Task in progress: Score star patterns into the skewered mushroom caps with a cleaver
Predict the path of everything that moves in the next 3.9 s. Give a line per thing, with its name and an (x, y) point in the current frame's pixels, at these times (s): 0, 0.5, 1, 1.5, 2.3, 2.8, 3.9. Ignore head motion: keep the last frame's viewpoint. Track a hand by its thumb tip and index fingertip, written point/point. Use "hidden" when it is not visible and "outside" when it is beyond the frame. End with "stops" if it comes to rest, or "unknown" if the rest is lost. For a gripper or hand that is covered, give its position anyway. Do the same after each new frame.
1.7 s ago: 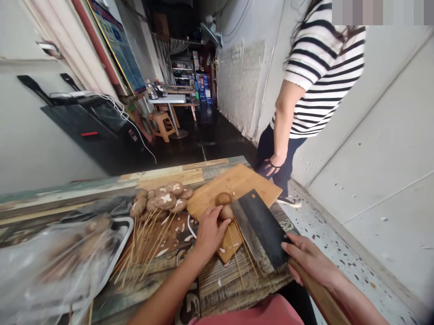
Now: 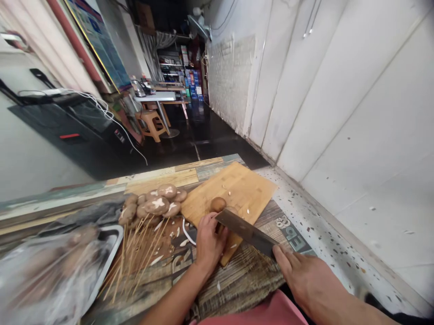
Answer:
cleaver with wooden handle: (254, 237) (252, 240) (252, 242) (244, 237) (273, 227) stops
right hand: (294, 268)/(274, 248) (293, 271)/(272, 250) (289, 273)/(271, 253) (280, 266)/(262, 246) (284, 227)/(294, 235) (282, 224)/(292, 229) (284, 220)/(288, 226)

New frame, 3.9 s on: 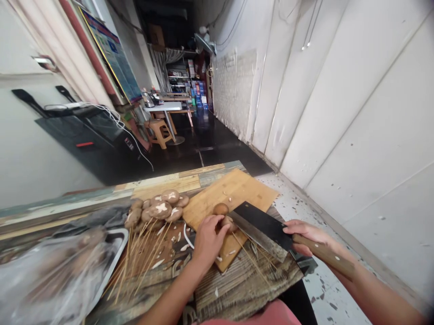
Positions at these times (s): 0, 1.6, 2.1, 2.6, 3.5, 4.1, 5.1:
cleaver with wooden handle: (271, 234) hidden (296, 264) (297, 261) (272, 250) (271, 236) (255, 258)
skewer with two mushroom caps: (225, 217) (229, 221) (225, 218) (230, 225) (229, 229) (232, 228) (237, 225)
left hand: (227, 225)/(226, 218) (226, 211)/(227, 217) (209, 222)/(203, 215) (235, 235)/(230, 219) (232, 234)/(228, 220) (235, 235)/(229, 221) (231, 243)/(227, 230)

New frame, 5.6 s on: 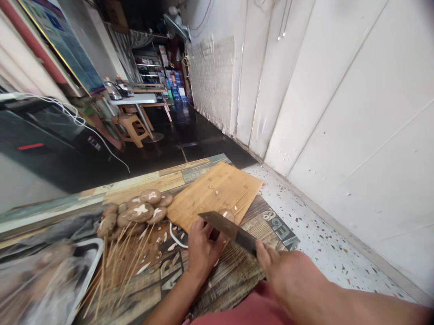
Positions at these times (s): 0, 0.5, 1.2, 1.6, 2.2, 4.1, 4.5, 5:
cleaver with wooden handle: (236, 234) (264, 231) (268, 232) (263, 225) hidden hidden (252, 238) (250, 242)
skewer with two mushroom caps: (223, 220) (221, 223) (222, 224) (221, 223) (223, 224) (219, 224) (214, 226) (213, 228)
right hand: (271, 266)/(255, 244) (278, 235)/(287, 244) (282, 236)/(290, 243) (274, 228)/(281, 236) unknown

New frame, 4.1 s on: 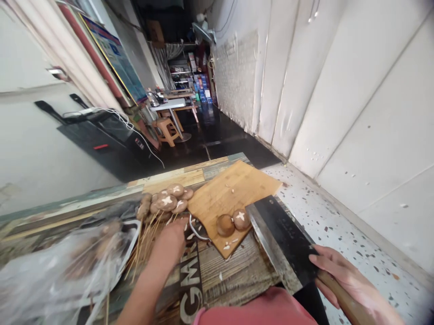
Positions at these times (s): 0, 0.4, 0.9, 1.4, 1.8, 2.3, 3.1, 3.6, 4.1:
cleaver with wooden handle: hidden (265, 241) (262, 245) (263, 247) (260, 243) (263, 228) (247, 251) (235, 238) (265, 236)
left hand: (183, 229)/(193, 223) (225, 232)/(224, 215) (225, 233)/(224, 217) (224, 232)/(223, 216) (224, 233)/(224, 217) (228, 234)/(224, 219) (224, 236)/(226, 226) (226, 235)/(226, 227) (227, 233)/(223, 219)

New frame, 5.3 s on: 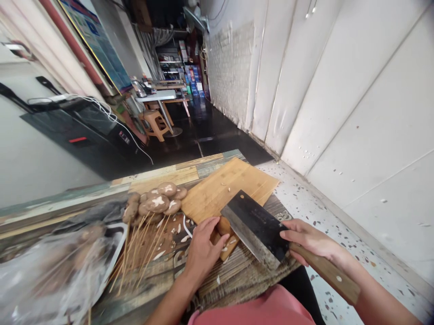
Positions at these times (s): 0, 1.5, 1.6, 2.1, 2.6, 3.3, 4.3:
cleaver with wooden handle: (261, 231) hidden (288, 246) (275, 258) (274, 260) (273, 258) (281, 240)
skewer with two mushroom caps: (224, 225) (235, 221) (230, 220) stops
left hand: (225, 234)/(220, 219) (227, 235)/(235, 211) (230, 234)/(231, 210) (230, 236)/(226, 223) (232, 238)/(227, 225) stops

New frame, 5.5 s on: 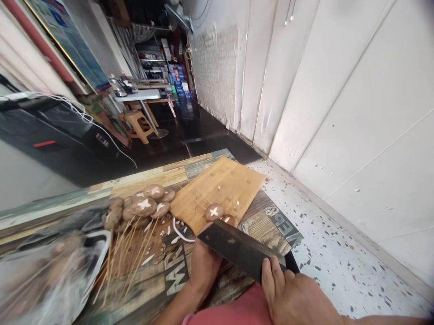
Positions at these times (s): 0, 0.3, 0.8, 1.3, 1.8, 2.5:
cleaver with wooden handle: (243, 253) (243, 252) (248, 248) (267, 235) (271, 239) (271, 241)
right hand: (283, 286)/(264, 262) (282, 288)/(263, 262) (292, 288)/(271, 262) (286, 243)/(294, 251) stops

